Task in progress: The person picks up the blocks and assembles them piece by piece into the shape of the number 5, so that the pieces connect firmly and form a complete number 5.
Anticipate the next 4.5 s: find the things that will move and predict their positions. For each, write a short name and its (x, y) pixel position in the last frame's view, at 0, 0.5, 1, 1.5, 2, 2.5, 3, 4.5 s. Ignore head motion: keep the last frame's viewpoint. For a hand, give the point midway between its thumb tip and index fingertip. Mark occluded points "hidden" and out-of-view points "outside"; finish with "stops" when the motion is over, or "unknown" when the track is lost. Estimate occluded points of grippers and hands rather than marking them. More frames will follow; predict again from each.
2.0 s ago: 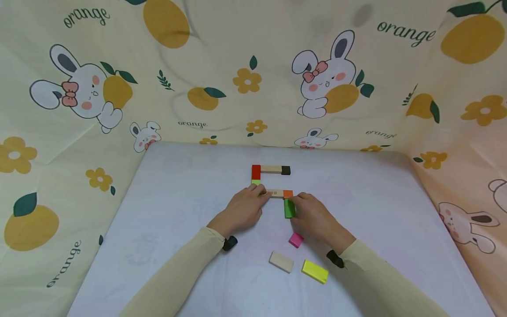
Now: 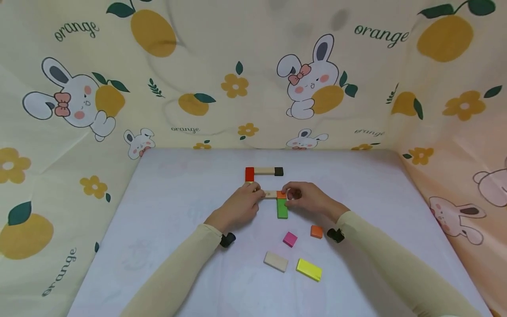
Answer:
pale wooden rectangular block: (276, 262) (276, 262) (276, 262) (276, 262) (276, 262) (273, 256) (275, 230) (278, 226)
left hand: (266, 201) (267, 201) (268, 195) (289, 233) (281, 264) (278, 257) (280, 233) (282, 228)

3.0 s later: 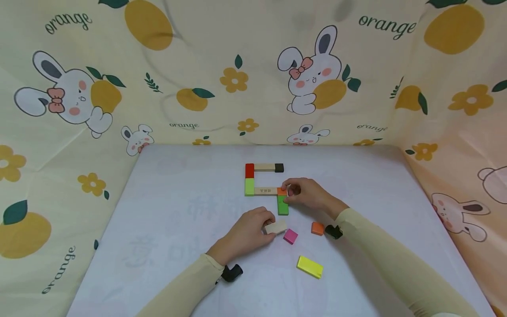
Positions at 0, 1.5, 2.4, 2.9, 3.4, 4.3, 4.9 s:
yellow rectangular block: (310, 267) (310, 267) (310, 267) (310, 267) (310, 267) (300, 255) (272, 234)
left hand: (280, 230) (282, 225) (283, 223) (309, 258) (311, 265) (302, 255) (274, 236)

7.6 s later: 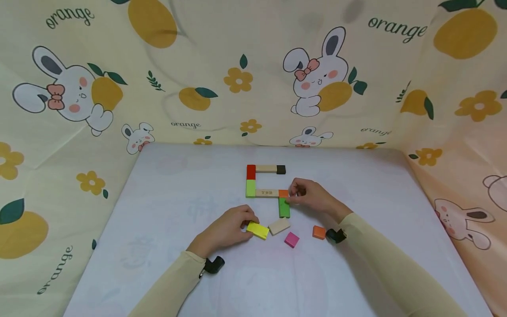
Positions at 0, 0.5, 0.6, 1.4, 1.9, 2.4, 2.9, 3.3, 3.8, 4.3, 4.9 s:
pink square block: (292, 240) (292, 240) (292, 240) (292, 240) (293, 241) (271, 228) (243, 216) stops
left hand: (261, 229) (261, 229) (261, 228) (297, 240) (299, 240) (278, 230) (250, 219) (249, 222) (249, 220) (249, 218) (299, 236)

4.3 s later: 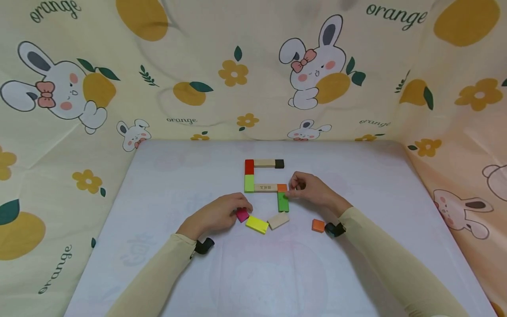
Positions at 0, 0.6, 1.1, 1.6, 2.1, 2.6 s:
orange square block: (318, 225) (318, 225) (318, 225) (319, 227) (299, 221) (242, 207)
left hand: (248, 213) (298, 229) (322, 227) (322, 226) (302, 223) (246, 207)

